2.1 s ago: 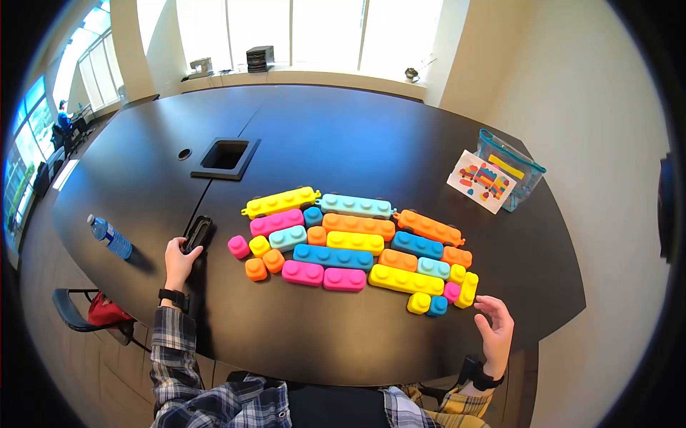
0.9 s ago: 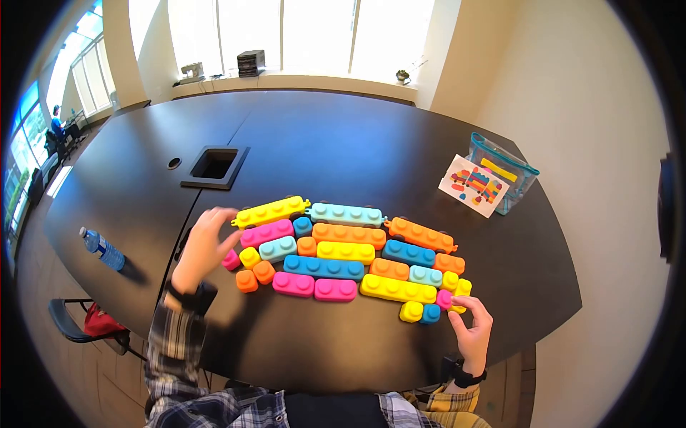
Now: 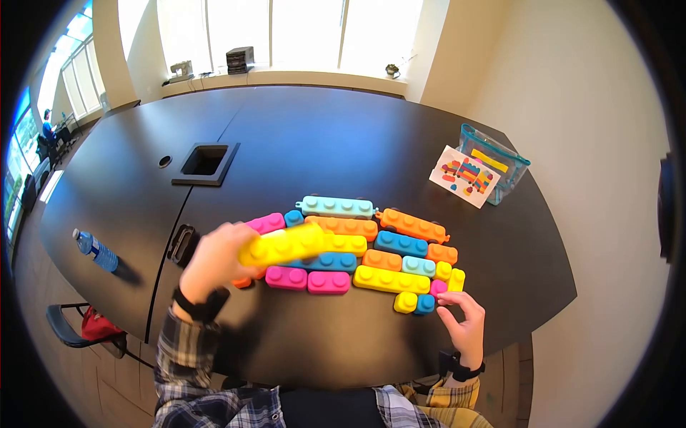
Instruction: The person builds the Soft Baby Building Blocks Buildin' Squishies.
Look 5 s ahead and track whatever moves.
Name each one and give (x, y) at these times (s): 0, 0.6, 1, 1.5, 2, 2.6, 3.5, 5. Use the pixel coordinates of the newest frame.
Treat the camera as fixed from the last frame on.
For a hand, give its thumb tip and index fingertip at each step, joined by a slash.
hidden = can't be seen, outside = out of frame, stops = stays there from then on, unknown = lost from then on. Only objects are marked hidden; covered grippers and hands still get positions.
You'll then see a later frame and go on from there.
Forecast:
yellow wheeled train base: (281, 246) (346, 313) (337, 313) (339, 314) (340, 313) (340, 313) (337, 314) (343, 314)
pink one-stud block: (222, 254) (222, 254) (222, 254) (222, 254) (222, 254) (222, 254) (262, 279) (310, 312)
left hand: (256, 264)/(253, 236) (318, 324)/(323, 300) (306, 324)/(301, 297) (312, 325)/(310, 300) (312, 325)/(310, 300) (314, 326)/(312, 299) (264, 293)/(260, 264) (314, 322)/(317, 301)
right hand: (439, 306)/(444, 293) (381, 329)/(383, 309) (384, 325)/(384, 306) (381, 322)/(379, 309) (381, 321)/(380, 310) (382, 322)/(382, 310) (381, 322)/(377, 307) (382, 320)/(376, 309)

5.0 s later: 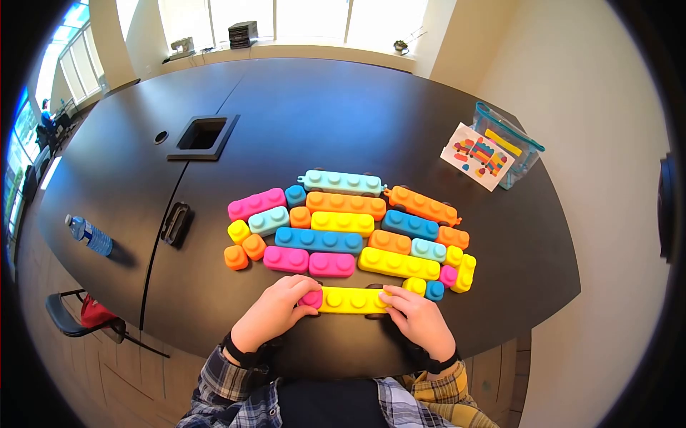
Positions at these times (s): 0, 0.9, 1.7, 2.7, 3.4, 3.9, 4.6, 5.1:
pink three-stud block: (256, 203) (258, 202) (358, 281) (352, 298) stops
yellow one-stud block: (238, 230) (238, 230) (238, 230) (238, 230) (238, 230) (238, 230) (233, 221) (329, 292)
left hand: (315, 309)/(319, 286) (239, 211)/(232, 199) (333, 291)/(333, 267) unknown
right hand: (389, 308)/(382, 295) (391, 309)/(385, 295) (378, 299)/(378, 264) (365, 310)/(362, 282) (388, 305)/(390, 284) (384, 305)/(384, 285) (383, 304)/(383, 285) unknown

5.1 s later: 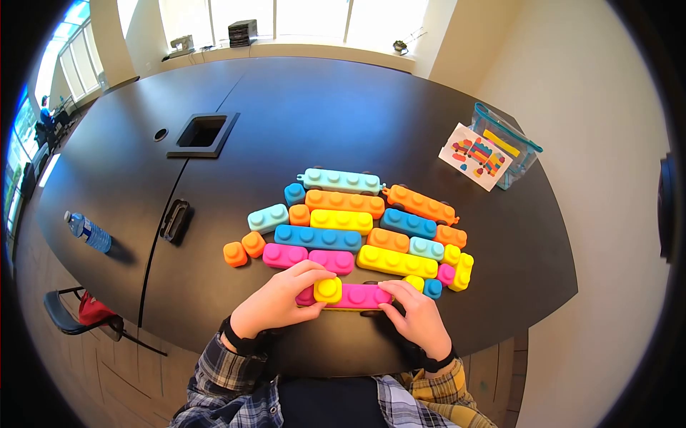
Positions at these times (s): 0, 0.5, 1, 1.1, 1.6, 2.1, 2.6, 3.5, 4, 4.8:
pink three-stud block: (356, 295) (357, 295) (354, 296) (353, 296) (352, 296) (351, 297) (352, 298) (351, 307) (351, 307) (345, 307)
light blue two-stud block: (268, 217) (268, 217) (268, 217) (268, 217) (270, 216) (311, 234) (373, 276) (365, 293) stops
left hand: (322, 303)/(334, 275) (323, 307)/(334, 278) (328, 306)/(336, 275) (329, 307)/(337, 276) (260, 223)/(257, 205) (293, 240)/(290, 220) (335, 302)/(338, 251) (322, 305)/(327, 277) (320, 305)/(324, 275) (239, 263)/(233, 231)

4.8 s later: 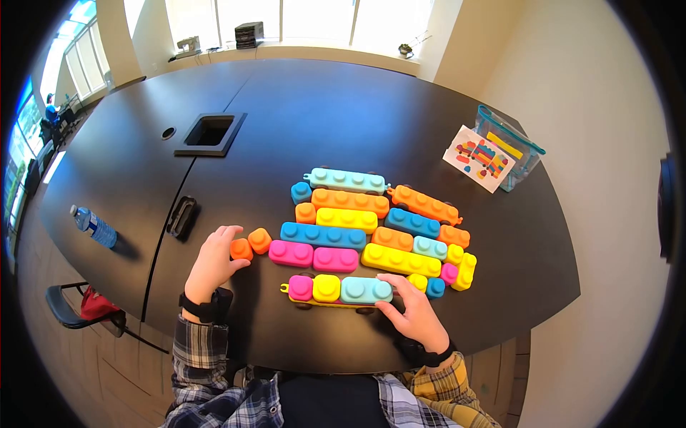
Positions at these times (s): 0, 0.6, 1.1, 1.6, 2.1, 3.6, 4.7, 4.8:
yellow wheeled train base: (334, 305) (340, 306) (337, 305) (334, 304) (331, 304) (337, 306) (259, 212) (260, 211)
pink one-stud block: (300, 287) hidden hidden (298, 287) (229, 216) stops
pink three-stud block: (349, 304) hidden hidden (346, 302) (345, 302) hidden (256, 206) (257, 206)
yellow one-stud block: (326, 287) (317, 286) (321, 286) (324, 287) (322, 286) (321, 289) (225, 205) (228, 206)
light blue two-stud block: (367, 290) (366, 290) (371, 290) (375, 290) (374, 289) (365, 302) (259, 194) (260, 194)
orange one-stud block: (240, 249) (336, 276) (355, 286) (354, 286) (351, 286) (352, 287) (239, 183) (242, 184)
orange one-stud block: (259, 241) (259, 241) (259, 241) (259, 241) (285, 228) (381, 287) (261, 169) (261, 170)
left hand: (245, 259)/(239, 227) (336, 291)/(344, 257) (356, 303)/(365, 269) (274, 241)/(271, 213) (284, 239)/(284, 212) (318, 306)/(327, 274) (238, 221)/(224, 190) (240, 221)/(226, 190)

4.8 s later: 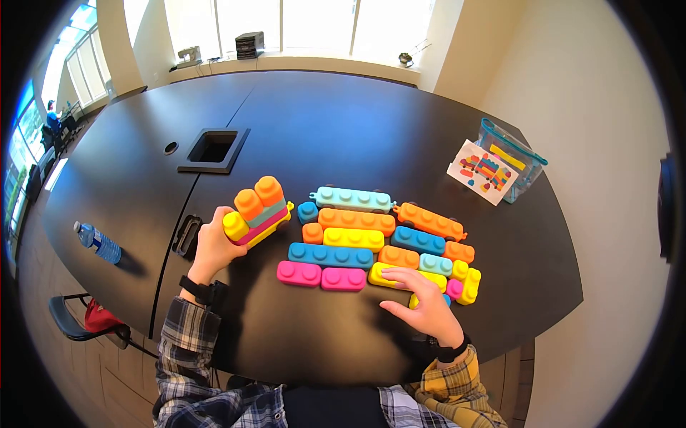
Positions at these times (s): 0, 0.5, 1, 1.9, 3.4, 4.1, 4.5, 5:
yellow one-stud block: (235, 226) (249, 219) stops
orange one-stud block: (249, 204) (264, 199) stops
orange one-stud block: (268, 190) (283, 187) stops
light blue wheeled train base: (354, 199) (354, 199) (354, 199) (349, 175) (354, 312) stops
left hand: (247, 241)/(232, 211) (258, 235)/(245, 206) (257, 232)/(244, 210) (312, 300)/(309, 291) (327, 327)/(326, 292) (327, 327)/(327, 292) unknown
right hand: (381, 303)/(384, 273) (409, 287)/(411, 260) (395, 222)/(398, 202) (372, 191)/(370, 172) (391, 320)/(393, 303) (392, 317)/(395, 306) (394, 315)/(397, 300) (389, 220)/(390, 210)

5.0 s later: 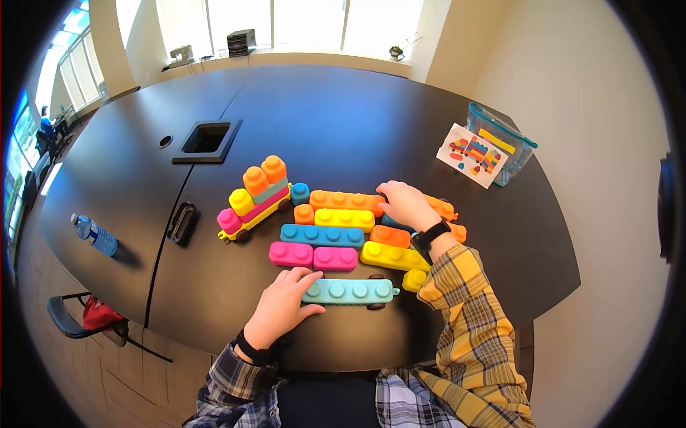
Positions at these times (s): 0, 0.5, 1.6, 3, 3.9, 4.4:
orange four-stud block: (348, 201) (348, 199) (351, 289) stops
dark blue one-stud block: (300, 193) (300, 193) (300, 193) (300, 193) (307, 195) (315, 267)
left hand: (322, 306)/(319, 271) (319, 303)/(318, 279) (308, 290)/(311, 274) (311, 289)/(313, 275) (300, 184)/(300, 182) (307, 275)/(316, 255)
right hand: (379, 201)/(379, 191) (379, 195)/(382, 190) (390, 294)/(392, 275) stops

